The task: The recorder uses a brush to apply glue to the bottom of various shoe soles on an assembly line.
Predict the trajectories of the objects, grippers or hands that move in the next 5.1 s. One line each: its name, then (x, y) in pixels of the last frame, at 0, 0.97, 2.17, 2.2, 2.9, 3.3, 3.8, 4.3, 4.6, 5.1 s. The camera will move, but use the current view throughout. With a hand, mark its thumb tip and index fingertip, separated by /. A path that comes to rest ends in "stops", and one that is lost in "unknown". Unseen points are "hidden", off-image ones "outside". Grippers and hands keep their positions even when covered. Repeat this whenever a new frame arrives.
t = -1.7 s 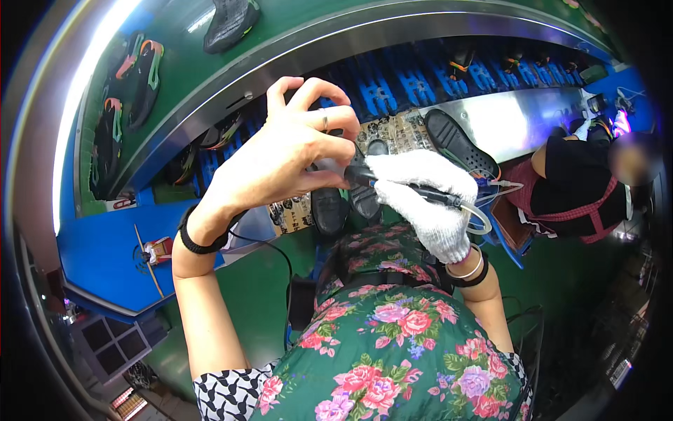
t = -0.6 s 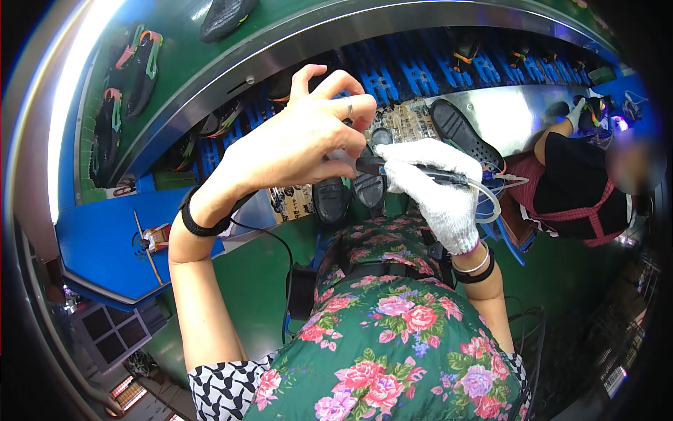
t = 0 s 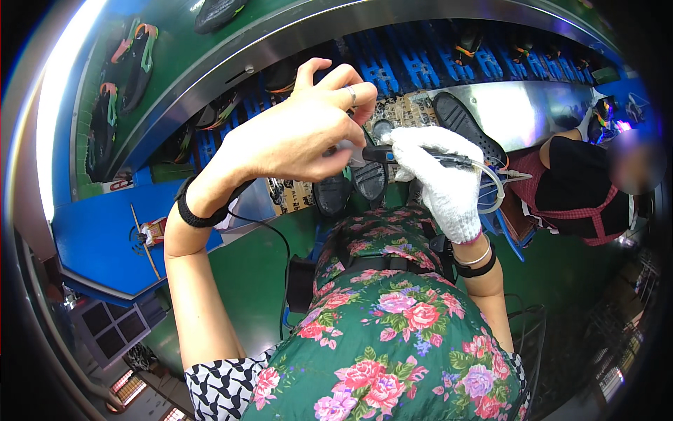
glue brush with black handle and feed tube: (376, 154) (392, 133) (390, 128) (390, 129) (400, 124) (401, 133) (392, 136) (383, 132) (350, 156) (352, 165)
left hand: (342, 156)/(346, 146) (350, 141)/(365, 129) (352, 128)/(352, 127) (349, 123)/(351, 125) (286, 60)/(281, 51) (194, 20)/(191, 20) (203, 17)/(201, 18) (200, 45)/(203, 36) (266, 120)/(271, 98) (307, 163)/(349, 134)
right hand: (401, 155)/(396, 136) (416, 133)/(411, 116) (411, 135)/(410, 113) (411, 135)/(410, 113) (426, 122)/(420, 108) (427, 132)/(422, 119) (414, 137)/(413, 124) (400, 151)/(401, 131) (374, 204)/(361, 193) (387, 227)/(365, 208)

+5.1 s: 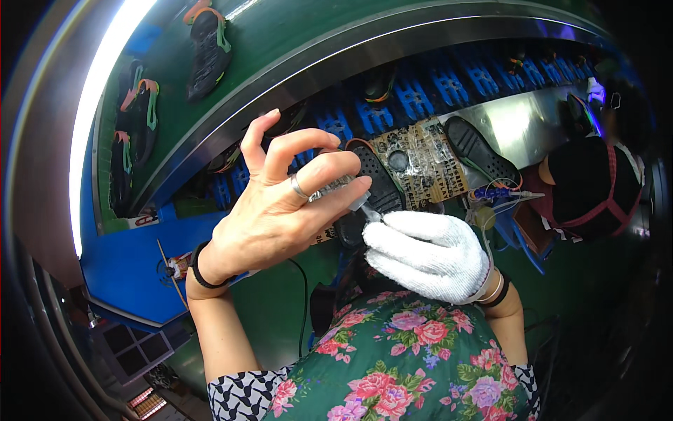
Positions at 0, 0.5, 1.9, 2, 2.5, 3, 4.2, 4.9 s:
glue brush with black handle and feed tube: (368, 214) (361, 221) (368, 240) (367, 242) (363, 245) (367, 237) (359, 245) (357, 246)
left hand: (327, 213)/(363, 188) (326, 219)/(345, 206) (338, 234)/(346, 224) (338, 236)/(342, 223) (334, 238)/(322, 231) (338, 229)/(341, 221) (330, 238)/(324, 227) (328, 244)/(306, 237)
right hand: (401, 266)/(380, 254) (395, 276)/(372, 259) (400, 290)/(387, 280) (399, 293)/(387, 280) (398, 291)/(384, 282) (399, 286)/(384, 274) (391, 289)/(377, 280) (390, 291)/(375, 282)

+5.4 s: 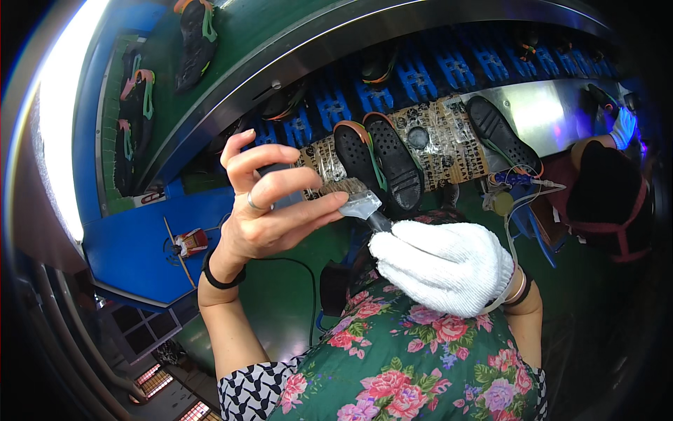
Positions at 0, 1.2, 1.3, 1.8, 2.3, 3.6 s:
glue brush with black handle and feed tube: (379, 221) (375, 210) (377, 208) (385, 198) (379, 205) (385, 194)
left hand: (334, 215)/(337, 203) (333, 202)/(341, 198) (335, 201)/(343, 197) (325, 188)/(332, 177) (334, 196)/(346, 185) (352, 181)/(348, 173)
right hand: (410, 272)/(394, 260) (404, 262)/(392, 244) (404, 260)/(393, 243) (410, 250)/(402, 236) (407, 259)/(398, 243) (406, 247)/(401, 231)

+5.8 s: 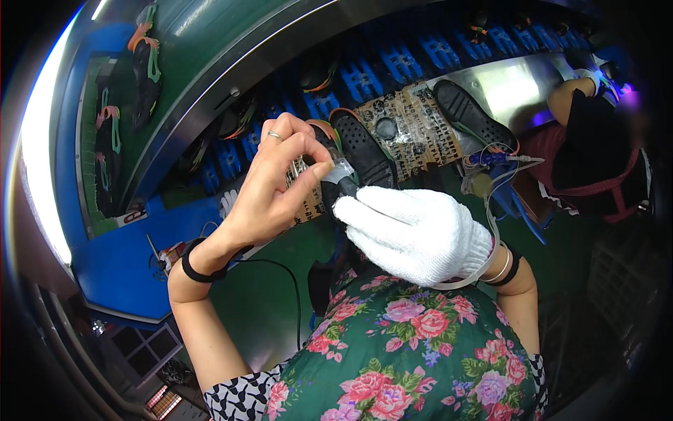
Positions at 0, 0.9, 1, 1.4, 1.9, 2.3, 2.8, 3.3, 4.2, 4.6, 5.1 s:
glue brush with black handle and feed tube: (348, 186) (352, 182) (358, 176) (430, 138) (440, 132) (440, 139) (438, 141) (430, 139) (438, 143) (388, 193) (386, 194)
left hand: (325, 172)/(318, 166) (329, 154)/(327, 149) (322, 147)/(323, 143) (180, 67)/(194, 56) (154, 74)/(158, 70) (140, 86)/(139, 87) (136, 114)/(134, 114) (133, 131)/(138, 121) (328, 148)/(329, 156) (394, 205)/(399, 205) (354, 209)/(351, 202)
right hand: (380, 244)/(368, 225) (380, 237)/(371, 222) (386, 235)/(376, 220) (448, 169)/(446, 159) (462, 137)/(452, 122) (459, 142)/(453, 128) (458, 145)/(451, 131) (449, 142)/(444, 127) (474, 149)/(455, 126) (418, 267)/(396, 242) (414, 256)/(400, 238)

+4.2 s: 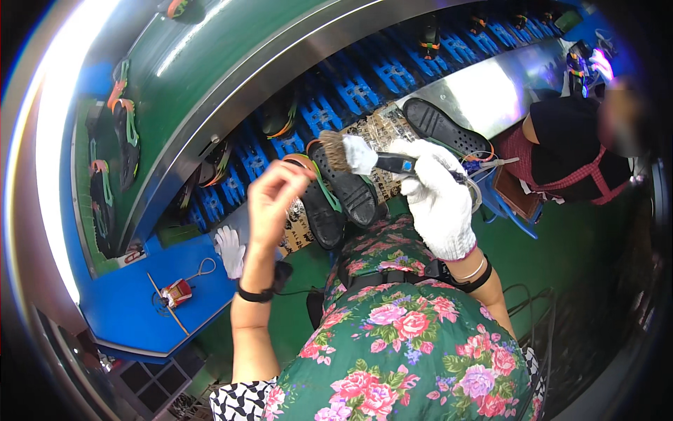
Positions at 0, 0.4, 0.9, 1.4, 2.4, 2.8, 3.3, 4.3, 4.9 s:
glue brush with black handle and feed tube: (391, 163) (348, 214) (348, 215) (362, 217) (364, 214) (362, 206) (362, 198) (382, 176) (371, 177)
left hand: (299, 180)/(301, 186) (361, 223)/(367, 223) (322, 231)/(319, 225) (323, 227)/(363, 203) (329, 208)/(336, 205) (327, 209)/(333, 196) (334, 189)/(347, 177) (344, 156)/(354, 145) (350, 167)/(353, 157)
right hand: (425, 163)/(406, 144) (385, 275)/(359, 255) (383, 266)/(364, 251) (391, 263)/(376, 252) (395, 263)/(381, 246) (391, 255)/(378, 237) (386, 249)/(377, 230) (403, 229)/(395, 207) (402, 234)/(389, 216)

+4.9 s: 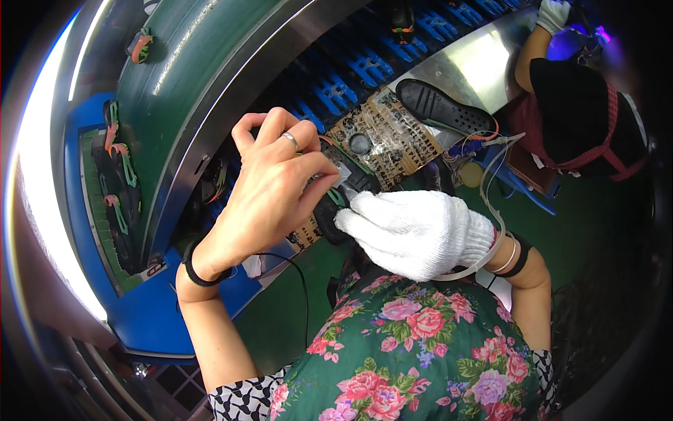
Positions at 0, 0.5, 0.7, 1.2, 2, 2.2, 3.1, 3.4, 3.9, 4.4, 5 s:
glue brush with black handle and feed tube: (349, 192) (352, 186) (350, 186) (340, 190) (336, 198) (336, 199) (337, 194) (345, 183) (354, 188) (349, 186) (358, 167)
left hand: (327, 184)/(325, 176) (322, 173)/(322, 168) (318, 174)/(317, 168) (328, 173)/(324, 169) (319, 177)/(328, 172) (321, 180)/(330, 175) (314, 180)/(311, 176) (300, 168)/(300, 168) (169, 91)/(169, 92) (185, 126)/(178, 114) (163, 161)/(163, 144)
right hand: (387, 247)/(370, 231) (387, 243)/(377, 228) (380, 242)/(361, 224) (373, 243)/(353, 229) (379, 246)/(359, 228) (378, 247)/(354, 227) (381, 249)/(359, 228) (387, 240)/(368, 225) (387, 241)/(371, 233) (386, 230)/(365, 228) (384, 213)/(357, 205)

